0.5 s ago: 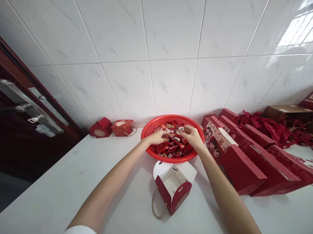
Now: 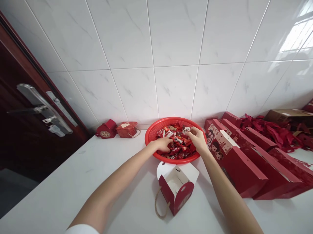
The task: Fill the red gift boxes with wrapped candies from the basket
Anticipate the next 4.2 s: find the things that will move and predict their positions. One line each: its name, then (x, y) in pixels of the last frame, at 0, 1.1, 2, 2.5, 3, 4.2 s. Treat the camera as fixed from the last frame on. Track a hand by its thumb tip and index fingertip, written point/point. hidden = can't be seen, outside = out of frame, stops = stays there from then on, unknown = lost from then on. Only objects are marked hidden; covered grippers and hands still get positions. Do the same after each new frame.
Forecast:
handful of red and white wrapped candies: (187, 131) (187, 130) (252, 192) hidden hidden (187, 131)
left hand: (168, 151)/(172, 148) (172, 155)/(171, 147) (172, 136)/(169, 134) (171, 137)/(168, 138) (171, 130)/(168, 135) (180, 127)/(183, 124)
right hand: (185, 132)/(188, 134) (185, 131)/(189, 133) (241, 196)/(241, 198) unknown

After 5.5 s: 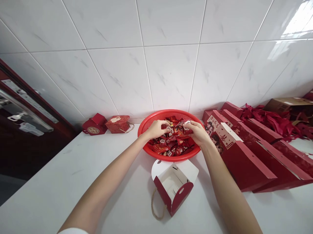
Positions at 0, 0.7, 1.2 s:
left hand: (169, 130)/(171, 127) (155, 151)/(159, 144) (163, 143)/(164, 141)

